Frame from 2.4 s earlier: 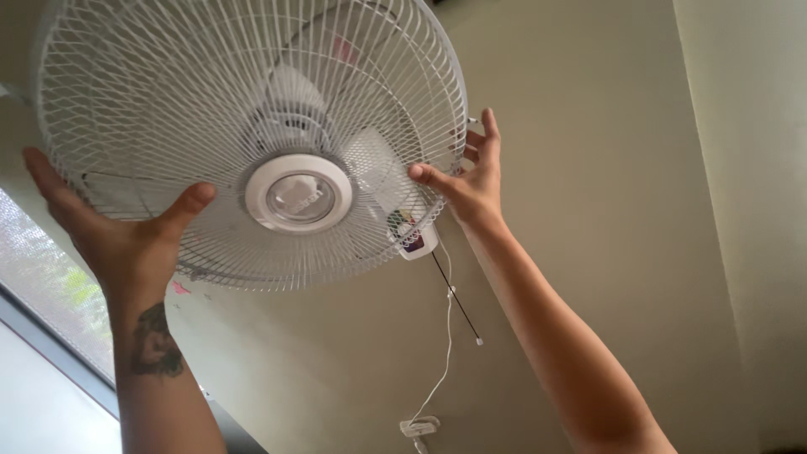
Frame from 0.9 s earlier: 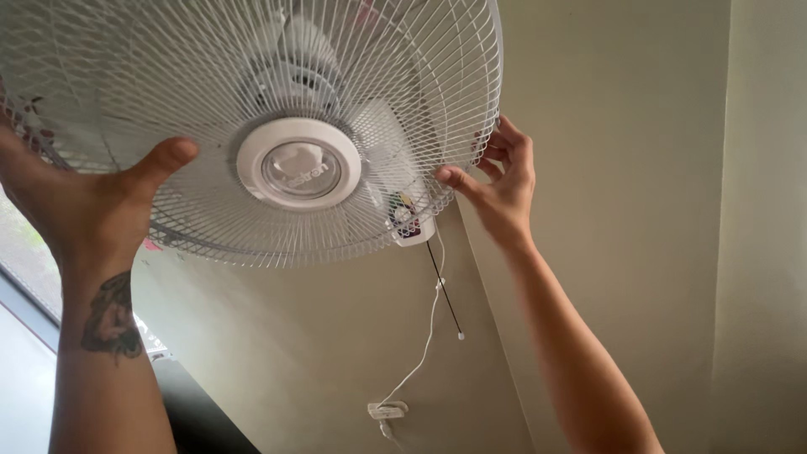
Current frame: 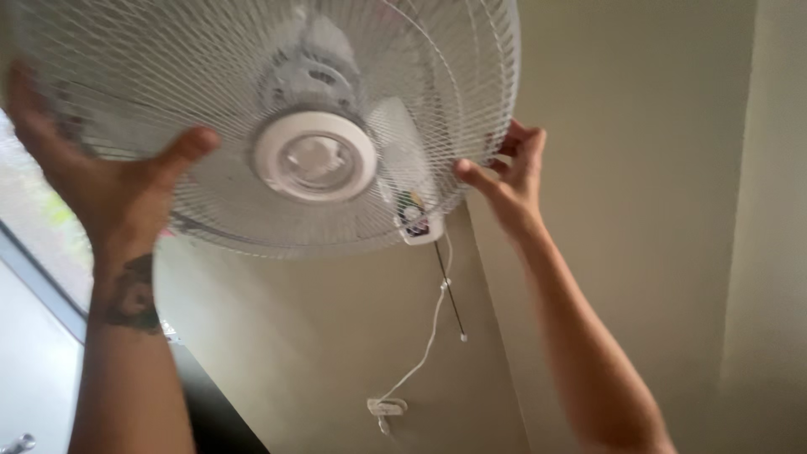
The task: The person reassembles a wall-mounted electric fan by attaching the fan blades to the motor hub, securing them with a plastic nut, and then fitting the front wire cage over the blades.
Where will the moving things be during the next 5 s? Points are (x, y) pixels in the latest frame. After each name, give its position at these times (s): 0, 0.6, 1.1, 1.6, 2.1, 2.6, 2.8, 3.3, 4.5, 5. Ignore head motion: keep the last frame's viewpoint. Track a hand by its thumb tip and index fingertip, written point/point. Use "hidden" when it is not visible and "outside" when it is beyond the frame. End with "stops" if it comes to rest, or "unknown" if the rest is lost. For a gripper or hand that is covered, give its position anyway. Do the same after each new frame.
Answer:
white wall fan with wire cage: (300, 111) (280, 115) (255, 123) (225, 137) (247, 127) (276, 102) (285, 99) (274, 84) (221, 88) (224, 100)
left hand: (197, 160)/(41, 80) (199, 143)/(9, 74) (200, 231)/(159, 216) (206, 223)/(150, 204) (222, 218)/(157, 202) (209, 217)/(142, 204) (217, 212)/(140, 203) (209, 218)/(136, 198) (143, 203)/(182, 189) (152, 201)/(209, 166)
right hand: (458, 167)/(506, 128) (284, 231)/(237, 117) (290, 208)/(254, 94) (309, 204)/(277, 113) (324, 198)/(306, 97) (412, 49)/outside (423, 58)/outside (424, 62)/outside (264, 211)/(305, 99) (220, 234)/(194, 144)

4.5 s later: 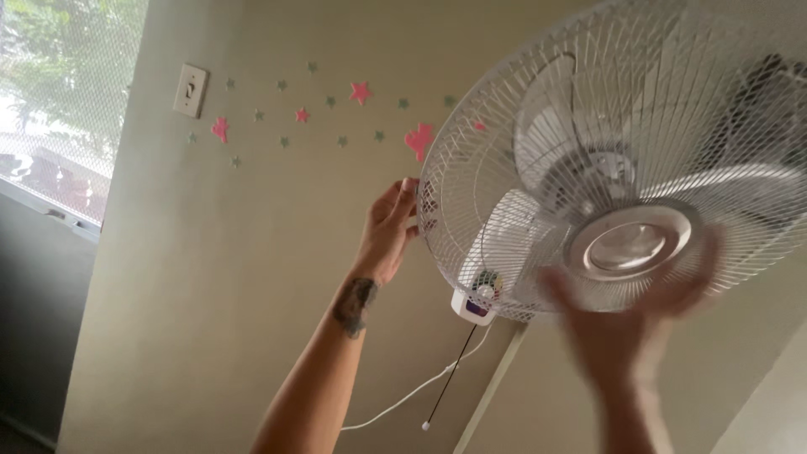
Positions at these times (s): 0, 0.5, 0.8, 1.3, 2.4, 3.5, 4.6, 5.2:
white wall fan with wire cage: (624, 189) (614, 194) (612, 194) (624, 197) (629, 183) (617, 176) (607, 171) (603, 176)
left hand: (408, 184)/(432, 191) (412, 186)/(457, 186) (410, 182)/(458, 187) (471, 158)/(428, 96) (580, 143)/outside (581, 135)/outside (556, 168)/(480, 24) (556, 166)/(490, 24)
right hand: (555, 290)/(705, 258) (479, 270)/(589, 218) (479, 275)/(595, 220) (472, 270)/(581, 217) (582, 92)/outside (660, 48)/outside outside outside

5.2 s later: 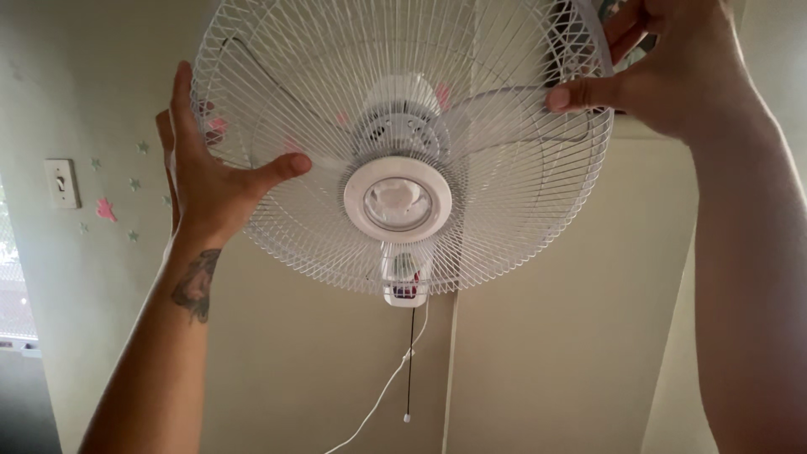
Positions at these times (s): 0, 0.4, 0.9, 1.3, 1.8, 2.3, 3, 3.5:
white wall fan with wire cage: (400, 149) (403, 153) (404, 147) (404, 151) (406, 156) (418, 175) (444, 201) (444, 201)
left hand: (311, 164)/(178, 60) (311, 163)/(182, 63) (311, 162)/(177, 62) (312, 167)/(180, 69) (313, 171)/(187, 78) (307, 207)/(219, 154) (384, 430)/(360, 410) (388, 431)/(369, 412)
right hand: (555, 103)/(612, 35) (563, 98)/(613, 40) (517, 134)/(598, 19) (520, 119)/(594, 24) (566, 157)/(664, 77) (550, 260)/(573, 237) (415, 300)/(417, 289) (409, 286)/(422, 276)

